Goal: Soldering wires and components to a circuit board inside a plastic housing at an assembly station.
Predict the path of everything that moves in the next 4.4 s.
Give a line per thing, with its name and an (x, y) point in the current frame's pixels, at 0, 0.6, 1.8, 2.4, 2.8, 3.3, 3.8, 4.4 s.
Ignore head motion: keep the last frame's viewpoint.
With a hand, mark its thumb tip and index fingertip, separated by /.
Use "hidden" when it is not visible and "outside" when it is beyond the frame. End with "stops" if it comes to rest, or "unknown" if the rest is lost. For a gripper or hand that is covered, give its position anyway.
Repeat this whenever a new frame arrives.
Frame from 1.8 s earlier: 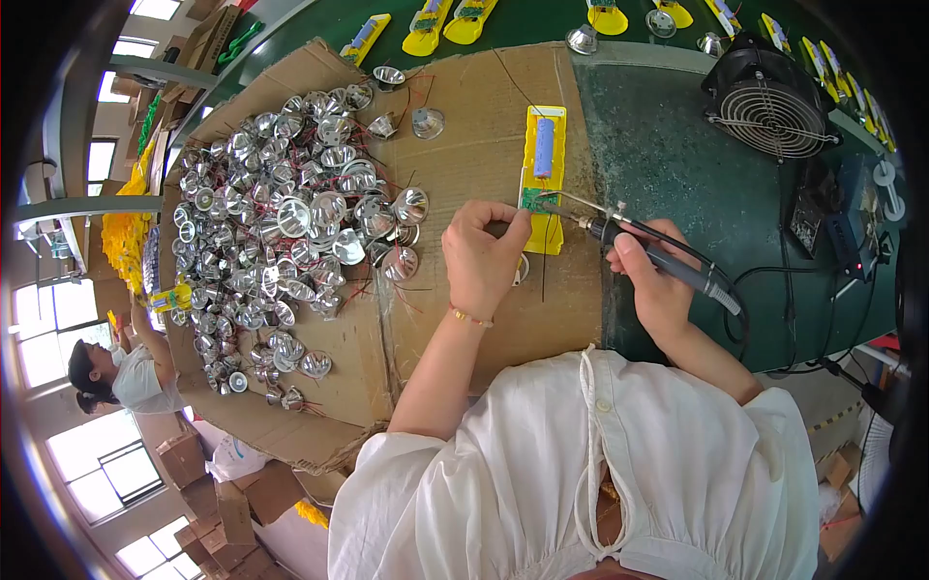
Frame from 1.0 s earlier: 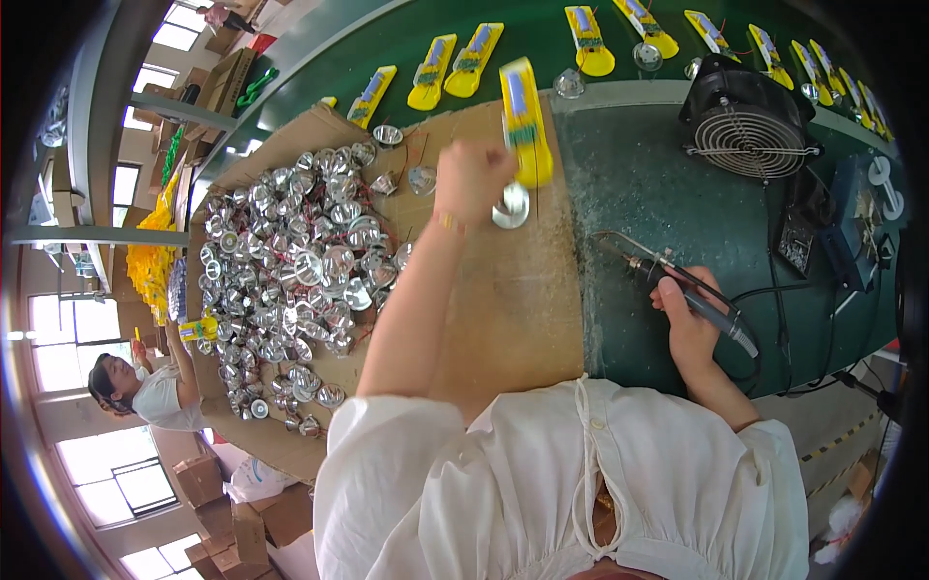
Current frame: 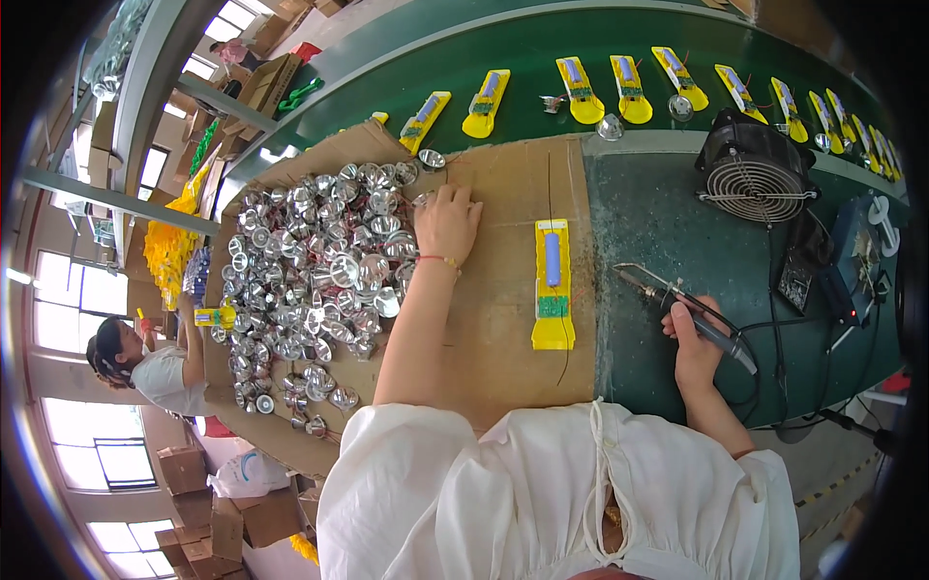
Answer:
soldering iron with solder feeder: (697, 319) (694, 337) (666, 352) (646, 345) (667, 346) (660, 353) (676, 347) (703, 336)
yellow housing with battery and circuit board: (553, 284) (553, 284) (553, 284) (553, 284) (553, 284) (556, 285) (556, 286) (579, 221)
silver reflector cup with wires: (425, 202) (501, 347) (533, 362) (534, 363) (534, 363) (532, 355) (535, 357) (549, 301)
left hand: (477, 202)/(468, 190) (508, 313)/(506, 307) (542, 325)/(534, 331) (541, 325)/(535, 330) (542, 324)/(535, 329) (550, 341)/(552, 317) (553, 341)/(552, 315) (550, 256)/(545, 264)
right hand: (676, 303)/(676, 300) (680, 324)/(680, 317) (637, 340)/(642, 332) (622, 333)/(625, 326) (638, 329)/(642, 323) (628, 341)/(634, 333) (653, 331)/(655, 323) (683, 319)/(683, 315)

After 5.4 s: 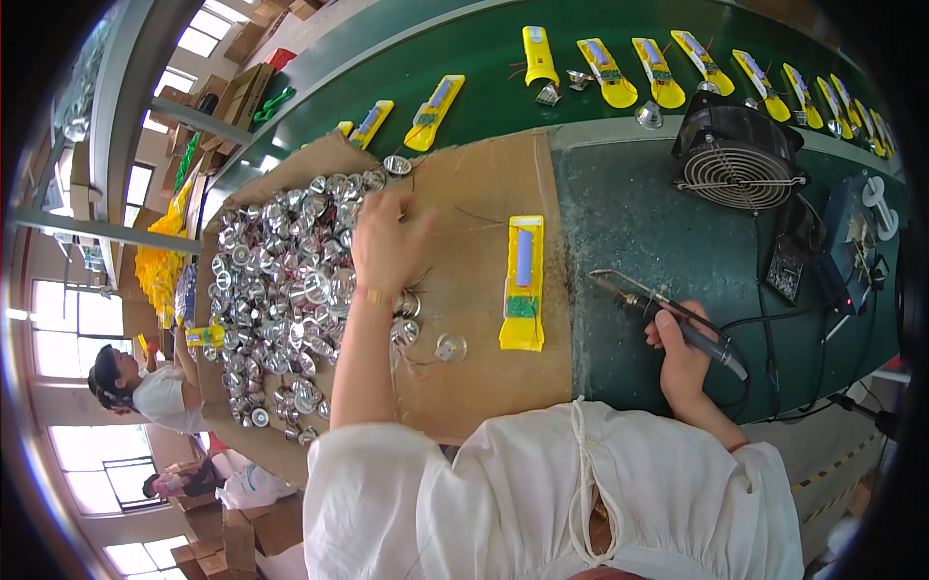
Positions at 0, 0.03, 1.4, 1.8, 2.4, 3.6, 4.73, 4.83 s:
soldering iron with solder feeder: (679, 328) (681, 328) (622, 354) (641, 354) (629, 359) (677, 335) (674, 328) (667, 332)
yellow housing with battery and circuit board: (523, 283) (523, 283) (523, 283) (523, 283) (523, 283) (512, 95) (555, 98) (555, 98)
yellow housing with battery and circuit board: (434, 112) (434, 112) (434, 112) (434, 112) (434, 112) (434, 112) (434, 112) (485, 86)
silver reflector cup with wires: hidden hidden hidden hidden hidden (501, 144) (520, 134) (520, 134)
left hand: (434, 213)/(412, 197) (426, 205)/(406, 194) (505, 316)/(496, 318) (505, 319)/(497, 323) (516, 325)/(512, 325) (495, 113)/(485, 117) (497, 65)/(480, 47) (483, 107)/(463, 85)
right hand: (662, 310)/(661, 307) (662, 310)/(661, 307) (587, 341)/(597, 335) (610, 339)/(618, 328) (596, 347)/(606, 338) (649, 317)/(658, 314) stops

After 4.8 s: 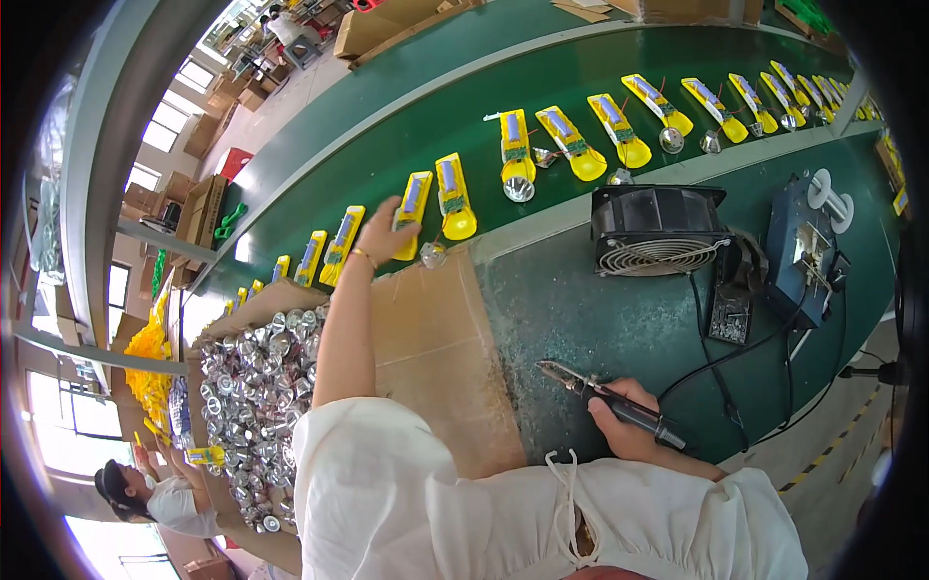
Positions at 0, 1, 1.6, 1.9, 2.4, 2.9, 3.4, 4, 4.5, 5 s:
soldering iron with solder feeder: (617, 405) (630, 413) (569, 439) (574, 455) (568, 439) (583, 440) (584, 443) (580, 446) (586, 444) (600, 443)
yellow housing with battery and circuit board: (412, 213) (463, 411) stops
silver reflector cup with wires: hidden (439, 451) (441, 468) (455, 468) (461, 466) stops
left hand: (423, 214)/(404, 192) (444, 449)/(431, 436) (445, 432)/(441, 430) (459, 428)/(458, 427) (468, 423)/(464, 426) (468, 420)/(466, 422) (474, 427)/(469, 423) stops
right hand: (595, 397)/(604, 390) (607, 401)/(610, 392) (549, 442)/(548, 418) (545, 452)/(552, 442) (537, 435)/(546, 426) (552, 432)/(559, 423) (553, 437)/(559, 427) (547, 440)/(556, 430) (556, 435)/(560, 427) (568, 433)/(573, 423)

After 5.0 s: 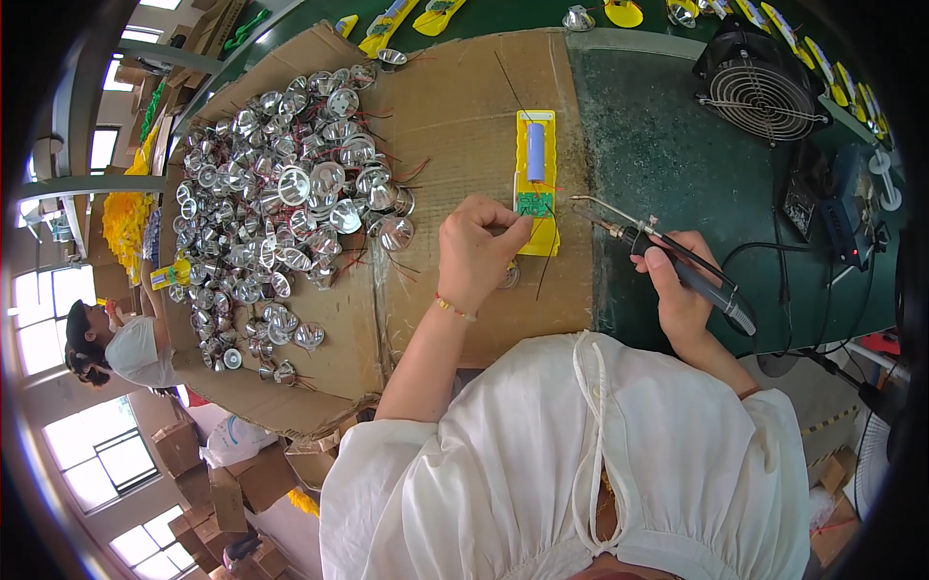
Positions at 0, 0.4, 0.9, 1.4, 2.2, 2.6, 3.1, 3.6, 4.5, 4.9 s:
soldering iron with solder feeder: (682, 271) (697, 263) (691, 252) (698, 236) (698, 242) (650, 243) (646, 232) (652, 233) (667, 251) (654, 242)
yellow housing with battery and circuit board: (536, 183) (536, 176) outside stops
yellow housing with battery and circuit board: (438, 14) (438, 14) outside (536, 126) (535, 156) stops
silver reflector cup with wires: (509, 274) (513, 274) (561, 19) stops
silver reflector cup with wires: (392, 58) (392, 58) (392, 58) (392, 58) (461, 217) hidden hidden hidden hidden hidden
left hand: (524, 220)/(516, 221) (512, 219)/(511, 226) (464, 15)/(439, 12) (532, 173)/(508, 181) (457, 155)/(458, 151) (515, 190)/(508, 194) (522, 186)/(510, 194) (521, 185)/(509, 193) (520, 214)/(515, 206) (524, 200)/(517, 200)
right hand: (649, 249)/(653, 240) (674, 243)/(677, 236) (669, 232)/(673, 230) (682, 222)/(682, 220) (678, 223)/(679, 221) (613, 228)/(623, 216) (608, 215)/(616, 208) (617, 217)/(621, 209) (636, 231)/(641, 222) (616, 224)/(621, 216)

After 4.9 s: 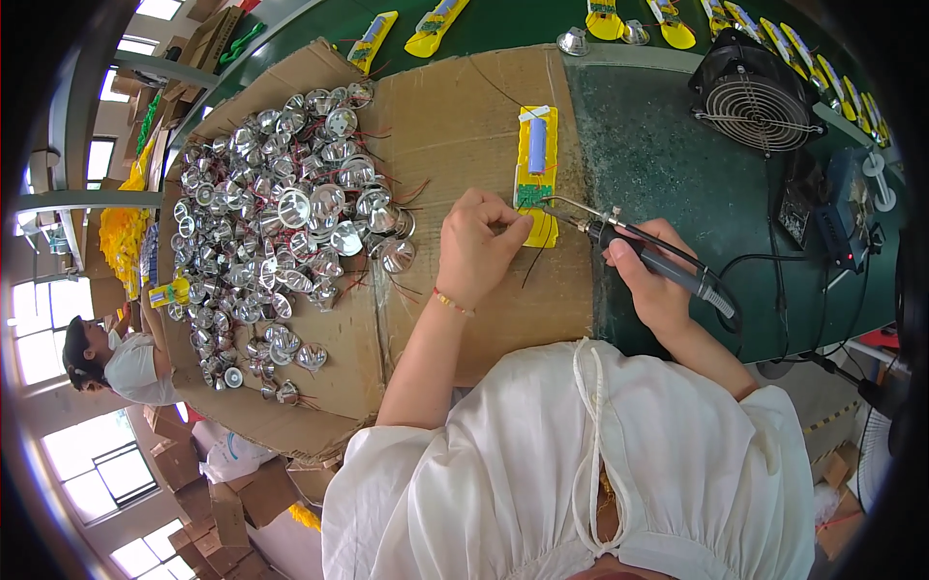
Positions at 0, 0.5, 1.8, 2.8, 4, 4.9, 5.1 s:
soldering iron with solder feeder: (653, 260) (684, 260) (687, 255) (689, 255) (682, 242) (690, 242) (684, 236)
yellow housing with battery and circuit board: (536, 177) (536, 177) (535, 171) (533, 173) (593, 5) stops
yellow housing with battery and circuit board: (437, 23) (437, 23) (437, 23) (437, 23) (488, 18) (514, 184) (514, 184)
silver reflector cup with wires: hidden (502, 274) (560, 32) stops
silver reflector cup with wires: hidden hidden hidden hidden hidden (360, 173) (370, 198)
left hand: (524, 220)/(517, 220) (524, 218)/(517, 219) (518, 118)/(518, 112) (527, 113)/(511, 113) (491, 35)/(484, 4) (411, 195)/(404, 179) (409, 201)/(404, 199)
right hand: (616, 242)/(621, 235) (657, 240)/(660, 233) (659, 235)/(663, 230) (662, 235)/(664, 232) (665, 232)/(669, 229) (670, 224)/(672, 221) (664, 219)/(665, 215)

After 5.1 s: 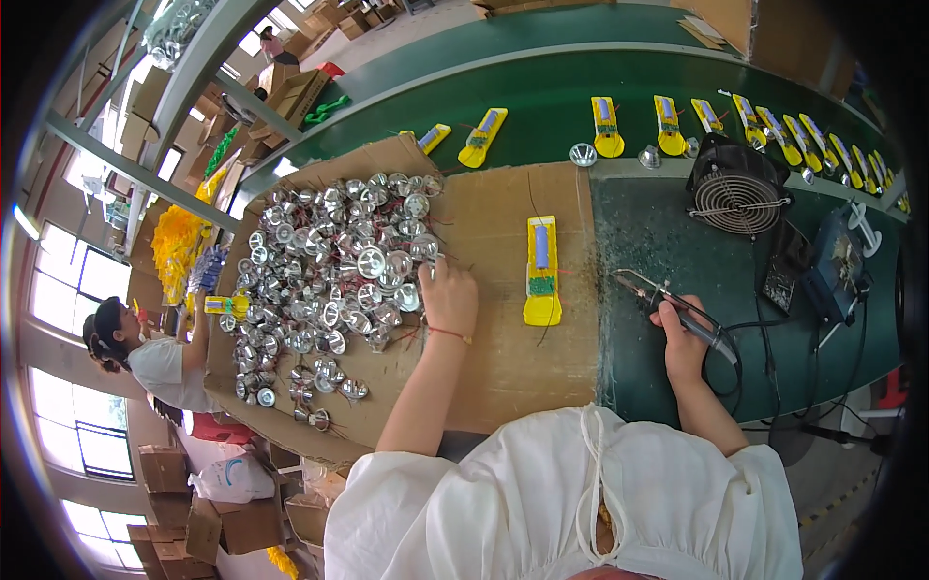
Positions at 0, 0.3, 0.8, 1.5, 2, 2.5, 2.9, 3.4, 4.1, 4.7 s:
soldering iron with solder feeder: (679, 316) (685, 317) (661, 328) (639, 328) (641, 327) (639, 332) (646, 325) (634, 322) (648, 321) (679, 330)
silver reflector cup with wires: (430, 270) (483, 322) (511, 336) (522, 337) (524, 334) (527, 334) (528, 335) (527, 336) stops
left hand: (461, 278)/(457, 276) (474, 281)/(475, 286) (511, 299)/(511, 299) (531, 305)/(527, 308) stops
right hand: (663, 302)/(665, 300) (669, 302)/(670, 299) (638, 318)/(646, 311) (610, 317)/(615, 310) (612, 318)/(617, 310) (607, 323)/(615, 315) (617, 313)/(623, 307) (606, 310)/(609, 306) (621, 311)/(625, 305) (660, 318)/(662, 313)

